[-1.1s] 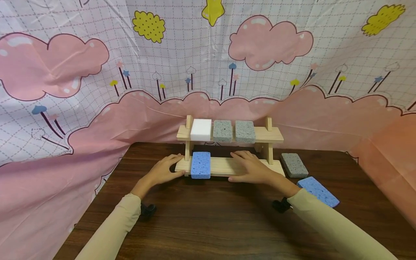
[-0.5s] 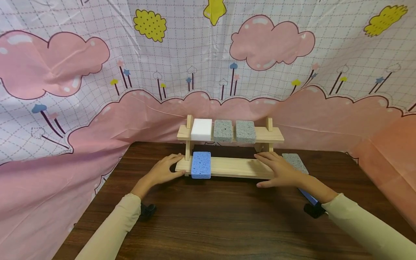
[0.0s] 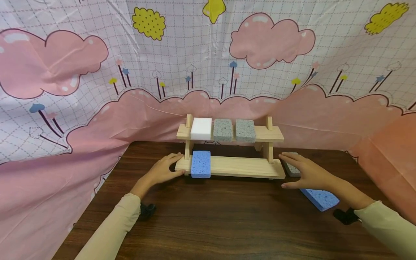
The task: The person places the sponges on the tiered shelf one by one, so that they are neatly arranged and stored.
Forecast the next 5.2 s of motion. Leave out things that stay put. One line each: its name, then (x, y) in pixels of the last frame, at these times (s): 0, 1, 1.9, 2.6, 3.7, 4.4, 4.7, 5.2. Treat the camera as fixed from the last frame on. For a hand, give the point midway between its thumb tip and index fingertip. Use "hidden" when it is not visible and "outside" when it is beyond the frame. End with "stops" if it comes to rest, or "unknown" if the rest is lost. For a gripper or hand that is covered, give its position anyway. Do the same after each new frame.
blue speckled sponge: (320, 196) (320, 196) (320, 196) (320, 196) (308, 193) (304, 190) (303, 188) (302, 186)
right hand: (281, 170) (310, 189) (314, 192) (318, 190) (311, 191) (305, 188) (304, 187) (303, 185)

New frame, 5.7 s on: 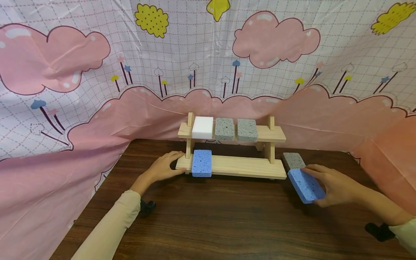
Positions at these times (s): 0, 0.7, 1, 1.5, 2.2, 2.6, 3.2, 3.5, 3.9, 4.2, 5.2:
blue speckled sponge: (306, 186) (300, 180) (294, 179) (281, 177) (261, 176) (254, 172) (247, 168) (242, 167) (237, 165) (234, 164) (228, 162)
right hand: (307, 184) (300, 179) (294, 177) (283, 174) (262, 174) (256, 171) (250, 167) (244, 166) (239, 164) (236, 163) (230, 161)

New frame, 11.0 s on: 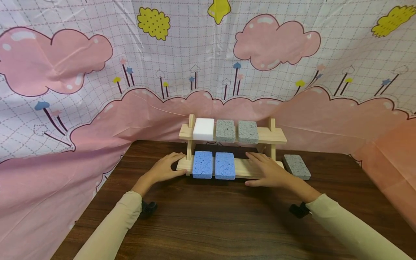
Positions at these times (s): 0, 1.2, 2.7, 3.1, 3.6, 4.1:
right hand: (248, 167) (284, 166) (293, 165) stops

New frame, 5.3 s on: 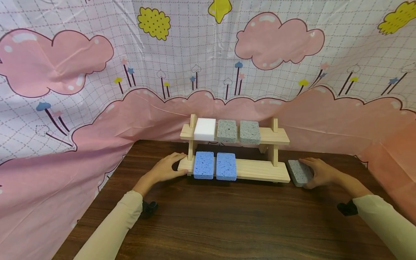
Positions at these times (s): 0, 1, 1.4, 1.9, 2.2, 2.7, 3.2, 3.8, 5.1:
gray speckled sponge: (300, 173) (303, 174) (306, 173) (305, 173) (303, 174) (300, 173) (295, 172) (287, 170) (278, 166)
right hand: (301, 172) (304, 173) (306, 173) (306, 173) (304, 173) (300, 173) (294, 171) (287, 170) (279, 167)

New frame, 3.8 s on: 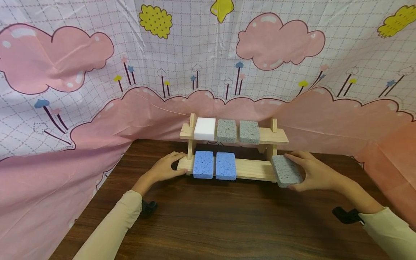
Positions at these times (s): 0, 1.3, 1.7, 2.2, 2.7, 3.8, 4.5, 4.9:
gray speckled sponge: (287, 170) (278, 166) (275, 166) (268, 167) (264, 166) (256, 168) (253, 169) (252, 169)
right hand: (287, 170) (279, 167) (276, 166) (271, 166) (265, 166) (258, 167) (255, 167) (254, 168)

